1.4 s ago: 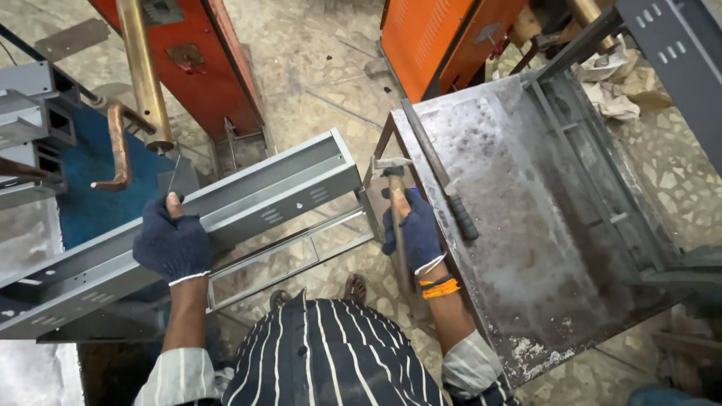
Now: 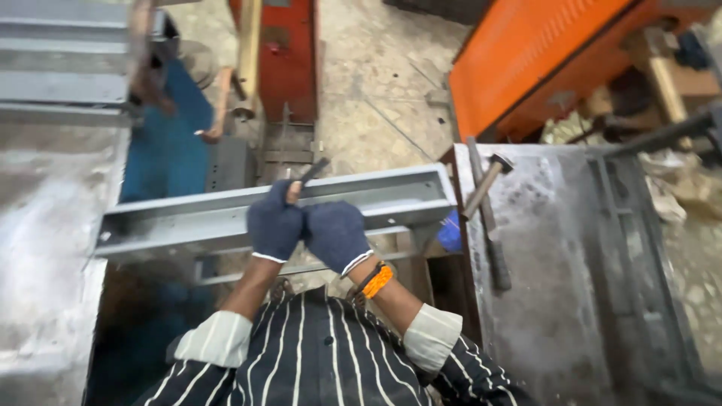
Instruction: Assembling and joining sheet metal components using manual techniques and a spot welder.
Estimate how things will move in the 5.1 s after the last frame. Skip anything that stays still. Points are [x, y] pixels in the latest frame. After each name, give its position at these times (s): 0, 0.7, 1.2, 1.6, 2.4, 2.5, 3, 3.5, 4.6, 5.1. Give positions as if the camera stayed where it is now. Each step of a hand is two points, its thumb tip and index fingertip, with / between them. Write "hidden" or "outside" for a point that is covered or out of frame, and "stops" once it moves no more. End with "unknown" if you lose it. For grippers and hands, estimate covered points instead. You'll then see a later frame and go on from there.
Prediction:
grey sheet metal frame assembly: [282, 220] [319, 224] [248, 197] [236, 220] [188, 278] [183, 282] [164, 249] [159, 196] [170, 202] [179, 213]
small flat metal strip: [312, 171] [326, 182] [251, 191] [123, 168] [164, 192] [164, 198] [154, 178] [164, 111] [184, 141] [192, 193]
left hand: [296, 183]/[293, 186] [303, 201]/[304, 183] [241, 209]/[233, 187] [98, 175]/[110, 190] [141, 209]/[154, 232] [142, 213]/[152, 238] [129, 190]/[149, 212] [137, 117]/[157, 140] [155, 146]/[170, 161] [183, 198]/[179, 170]
right hand: [303, 235]/[308, 224] [338, 229]/[350, 215] [303, 231]/[305, 215] [308, 240]/[313, 220] [276, 258]/[279, 230] [271, 254]/[270, 233] [230, 212]/[247, 174] [207, 177]/[244, 107] [214, 172]/[248, 122] [211, 202]/[213, 191]

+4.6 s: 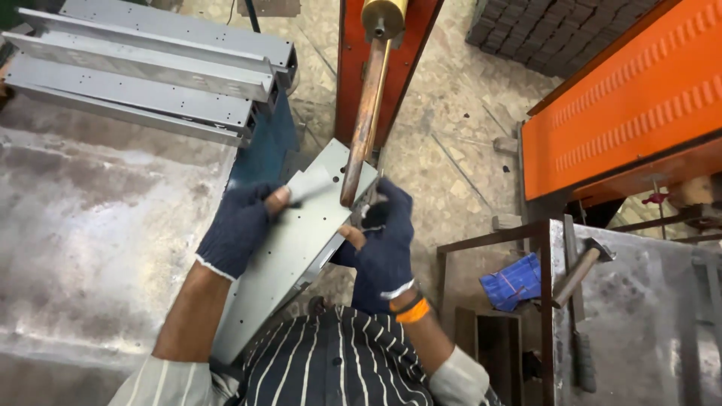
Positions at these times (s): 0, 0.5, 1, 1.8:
grey sheet metal frame assembly: [288, 248] [295, 261] [295, 250] [293, 244]
small flat metal strip: [308, 189] [314, 245] [379, 190] hidden
left hand: [285, 193]/[291, 206] [302, 248]/[298, 217] [322, 200]/[305, 155] [325, 195]/[305, 164]
right hand: [337, 227]/[378, 183] [335, 260]/[337, 249] [393, 213]/[388, 193] [370, 181]/[363, 168]

